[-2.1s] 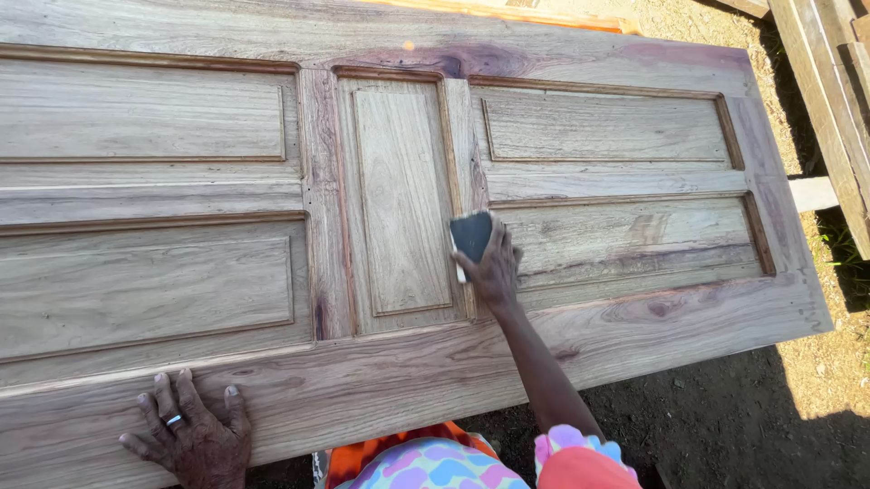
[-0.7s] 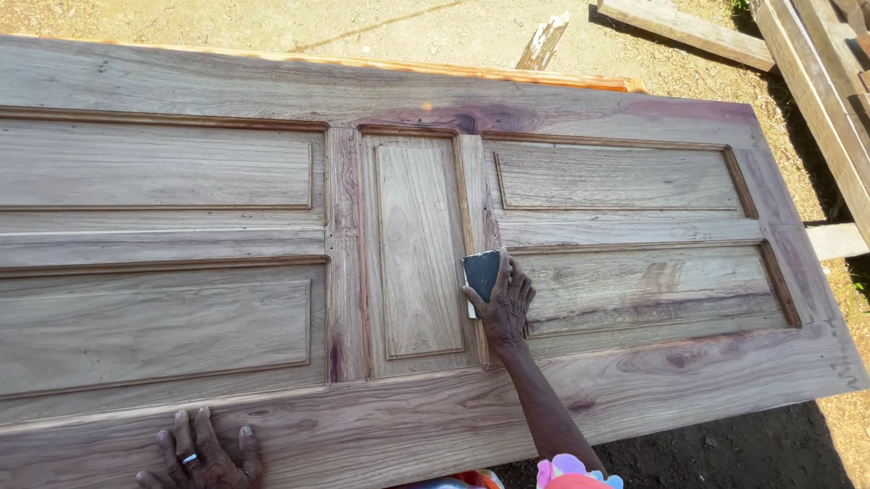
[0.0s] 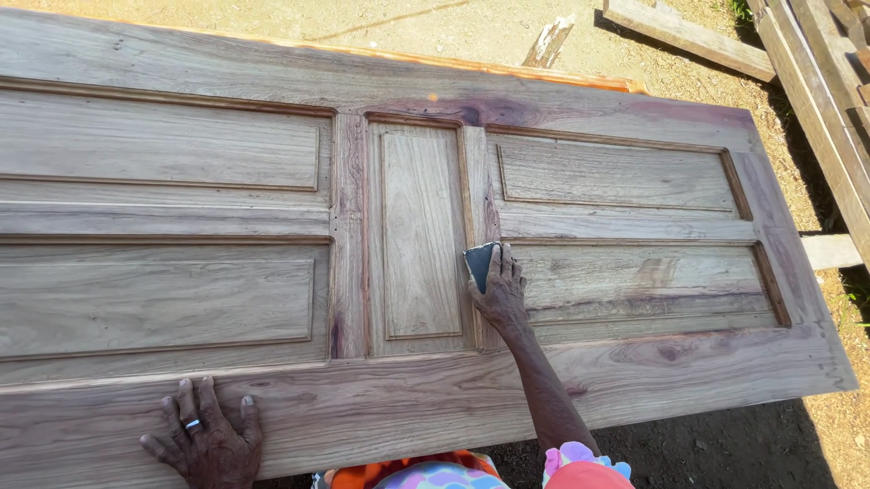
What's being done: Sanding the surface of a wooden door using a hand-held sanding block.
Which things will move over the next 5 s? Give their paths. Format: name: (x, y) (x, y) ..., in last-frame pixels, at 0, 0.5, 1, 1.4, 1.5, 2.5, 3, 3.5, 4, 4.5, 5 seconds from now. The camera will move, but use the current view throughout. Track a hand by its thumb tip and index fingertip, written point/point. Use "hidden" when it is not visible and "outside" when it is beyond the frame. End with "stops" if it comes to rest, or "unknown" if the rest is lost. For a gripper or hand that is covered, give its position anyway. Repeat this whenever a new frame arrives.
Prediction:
dark sanding block: (483, 268) (487, 268) (481, 228) (482, 185) (480, 170) (482, 169) (497, 232) (486, 161) (494, 172) (490, 131) (495, 207)
left hand: (250, 400)/(205, 380) (248, 401)/(205, 384) (254, 397)/(209, 377) (255, 392)/(210, 377) (256, 396)/(209, 377) (383, 236)/(359, 205) (379, 236)/(358, 204) (375, 238)/(353, 204) (379, 236)/(356, 202) (381, 239)/(358, 204) (382, 243)/(354, 205)
right hand: (468, 287)/(500, 247) (469, 286)/(487, 258) (467, 245)/(477, 216) (467, 202)/(476, 175) (466, 182)/(474, 157) (474, 192)/(472, 162) (479, 247)/(489, 220) (477, 170)/(488, 152) (489, 183)/(494, 162) (482, 139)/(492, 121) (484, 221)/(493, 201)

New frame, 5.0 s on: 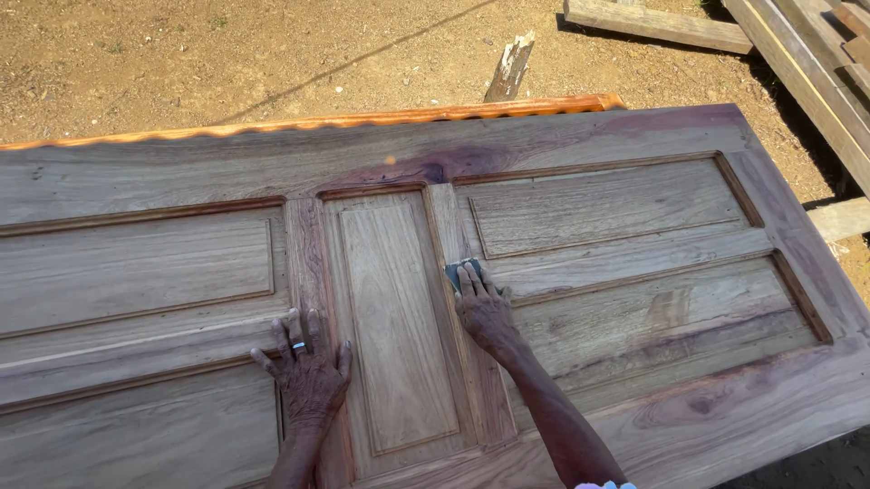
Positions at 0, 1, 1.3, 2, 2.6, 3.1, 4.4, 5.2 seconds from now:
dark sanding block: (466, 276) (464, 252) (449, 197) (467, 248) (462, 240) (458, 216) (468, 243) (504, 335)
left hand: (345, 349)/(307, 315) (347, 345)/(313, 311) (352, 345)/(316, 309) (353, 342)/(317, 307) (353, 343)/(317, 309) (352, 345)/(316, 311) (351, 345)/(315, 311) (499, 336)/(466, 300)
right hand: (457, 294)/(464, 268) (457, 269)/(462, 243) (449, 207)/(450, 186) (464, 269)/(462, 242) (462, 256)/(462, 230) (459, 221)/(452, 203) (477, 259)/(473, 232) (519, 341)/(503, 315)

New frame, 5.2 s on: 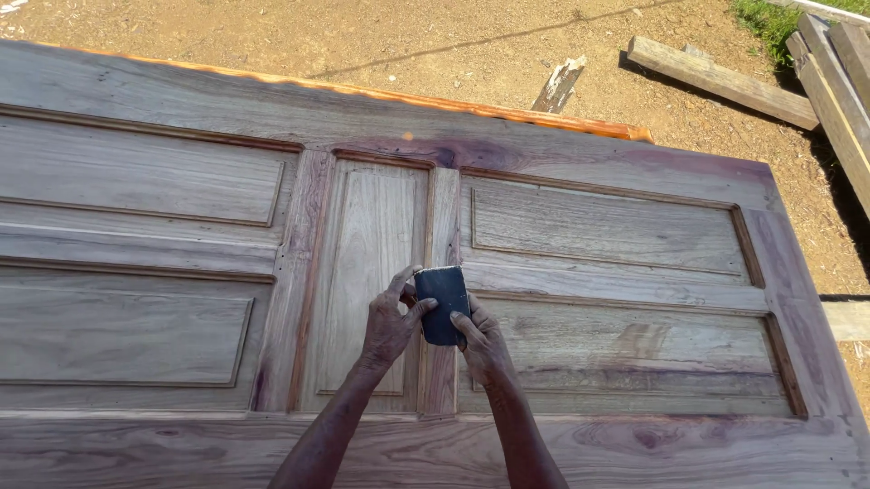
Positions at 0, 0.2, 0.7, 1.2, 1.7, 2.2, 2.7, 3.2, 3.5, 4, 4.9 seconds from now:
dark sanding block: (443, 304) (430, 342) (525, 310) (538, 327) (456, 209) (439, 214) (449, 181) (450, 204) (445, 219) (444, 179) (449, 177)
left hand: (437, 303)/(417, 265) (415, 307)/(413, 300) (432, 245)/(441, 226) (436, 242)/(442, 230) (359, 266)/(339, 241) (356, 268)/(337, 243) (359, 273)/(339, 247) stops
right hand: (454, 312)/(448, 287) (434, 350)/(427, 333) (530, 316)/(524, 308) (543, 334)/(537, 325) (457, 212)/(463, 213) (439, 229)/(446, 232) (442, 194)/(451, 207) (443, 212)/(455, 232) (439, 230)/(453, 245) (438, 193)/(446, 201) (441, 191)/(454, 198)

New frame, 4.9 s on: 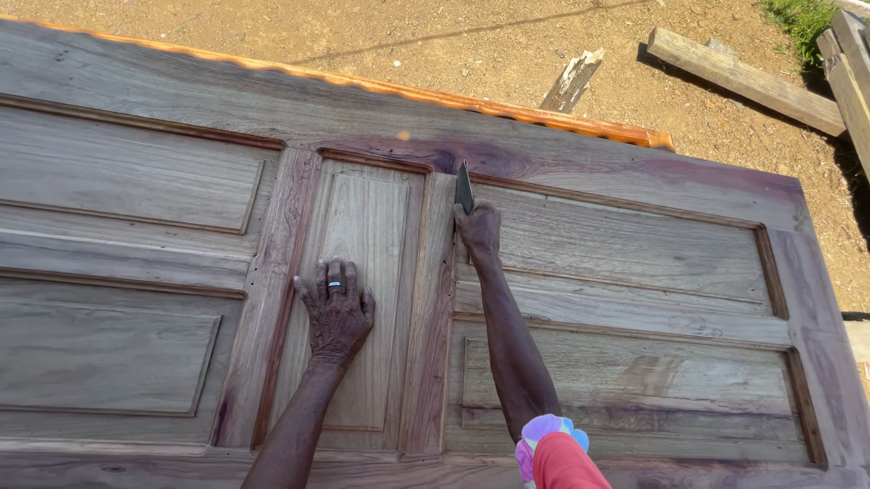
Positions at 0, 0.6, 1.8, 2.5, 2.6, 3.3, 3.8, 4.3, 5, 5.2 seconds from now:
dark sanding block: (464, 190) (458, 181) (459, 211) (462, 217) (462, 197) (466, 186) (524, 277) (471, 283) (476, 268) (490, 250)
right hand: (454, 205)/(468, 214) (453, 196)/(463, 204) (453, 226)/(459, 232) (454, 231)/(460, 238) (456, 211)/(464, 220) (458, 200)/(468, 209) (537, 286)/(528, 272) (488, 285)/(473, 275) (492, 262)/(478, 258) (499, 257)/(493, 247)

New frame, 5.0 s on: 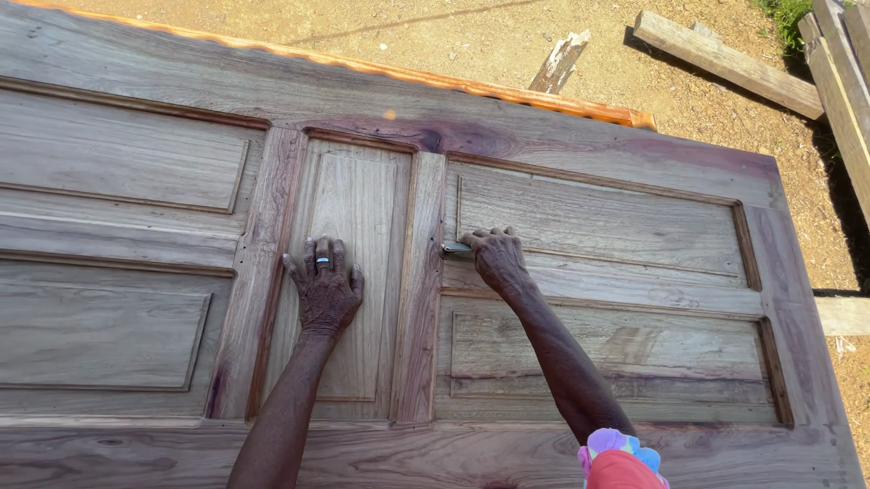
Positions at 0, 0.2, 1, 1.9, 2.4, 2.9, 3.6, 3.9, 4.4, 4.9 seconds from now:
dark sanding block: (461, 249) (475, 231) (459, 251) (472, 240) (472, 239) (490, 176) (474, 162) (472, 164) (512, 102) (481, 148)
right hand: (477, 243)/(463, 239) (484, 238)/(478, 228) (477, 253)/(459, 238) (470, 247)/(481, 233) (466, 245)/(474, 225) (488, 177)/(502, 164) (483, 164)/(480, 157) (481, 166)/(473, 157) (507, 94)/(518, 93) (477, 147)/(484, 144)

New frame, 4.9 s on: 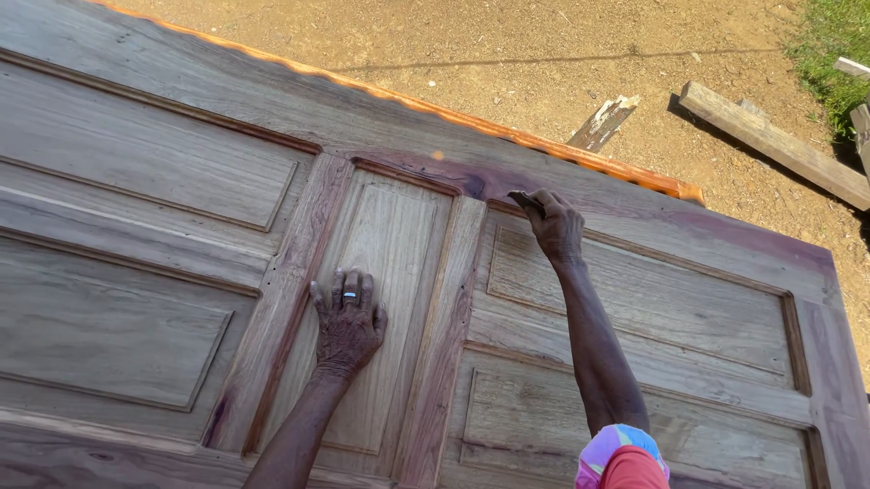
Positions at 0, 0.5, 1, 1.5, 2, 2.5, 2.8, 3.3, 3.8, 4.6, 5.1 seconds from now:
dark sanding block: (526, 202) (505, 270) (427, 456) outside (565, 412) (542, 381) (588, 392) (536, 354) (583, 377) (462, 387) (586, 379)
left hand: (378, 308)/(363, 275) (389, 312)/(368, 277) (410, 423)/(409, 410) outside outside outside/(137, 486) outside/(137, 478) outside outside outside outside
right hand: (523, 201)/(530, 199) (504, 262)/(511, 249) (420, 452)/(425, 432) outside (572, 424)/(558, 399) (529, 390)/(531, 359) (581, 407)/(576, 370) (529, 367)/(536, 335) (577, 395)/(576, 357) (462, 404)/(452, 373) (575, 385)/(585, 357)

